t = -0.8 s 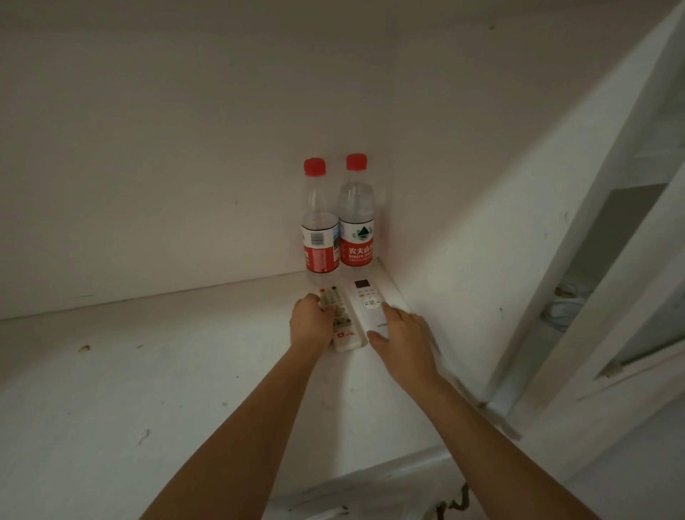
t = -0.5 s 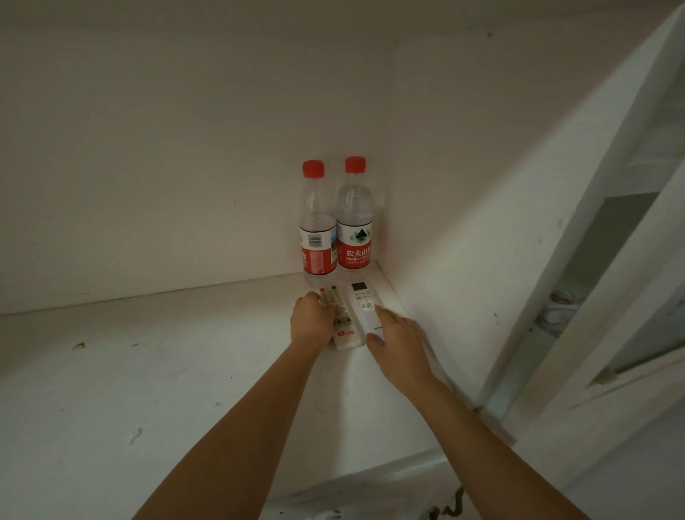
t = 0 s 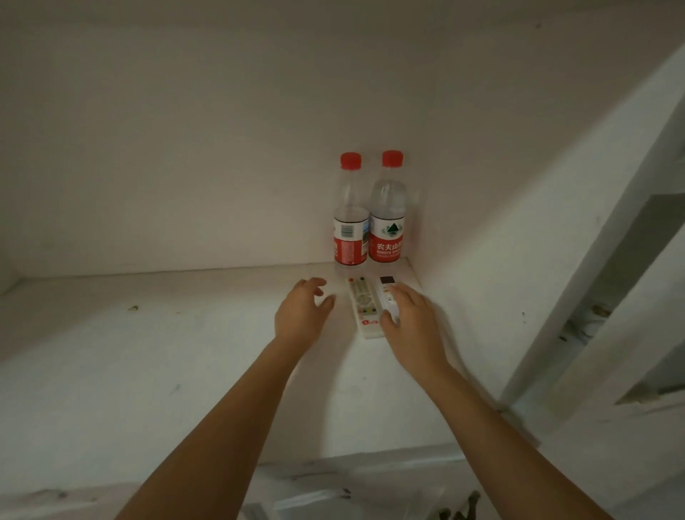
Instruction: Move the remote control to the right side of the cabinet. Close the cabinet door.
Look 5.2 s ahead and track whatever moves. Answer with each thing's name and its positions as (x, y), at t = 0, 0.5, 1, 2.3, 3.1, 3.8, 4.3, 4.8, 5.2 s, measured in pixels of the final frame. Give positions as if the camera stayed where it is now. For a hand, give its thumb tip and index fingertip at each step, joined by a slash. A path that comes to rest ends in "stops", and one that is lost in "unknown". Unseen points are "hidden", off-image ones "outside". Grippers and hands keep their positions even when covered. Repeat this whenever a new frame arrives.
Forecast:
left hand: (334, 293)/(325, 279) (57, 395)/(40, 360) unknown
right hand: (382, 311)/(389, 281) (148, 348)/(138, 310) unknown

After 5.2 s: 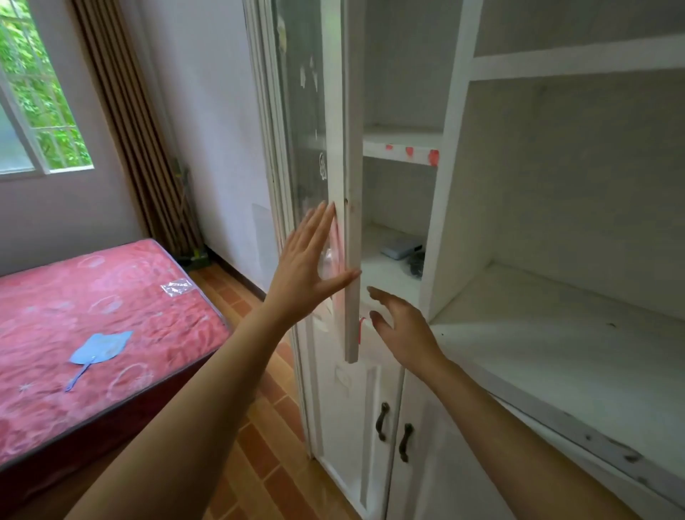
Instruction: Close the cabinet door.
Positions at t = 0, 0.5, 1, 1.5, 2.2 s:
white cabinet door with glass panel: (316, 161) (342, 153) (356, 151) (365, 154) (361, 158)
left hand: (366, 269)/(330, 201) (407, 257)/(372, 197) (434, 247)/(391, 193) (444, 240)/(400, 194) (439, 242)/(399, 193)
right hand: (370, 310)/(368, 284) (438, 340)/(436, 324) (426, 337)/(438, 341) (428, 338)/(439, 340) (429, 340)/(439, 330)

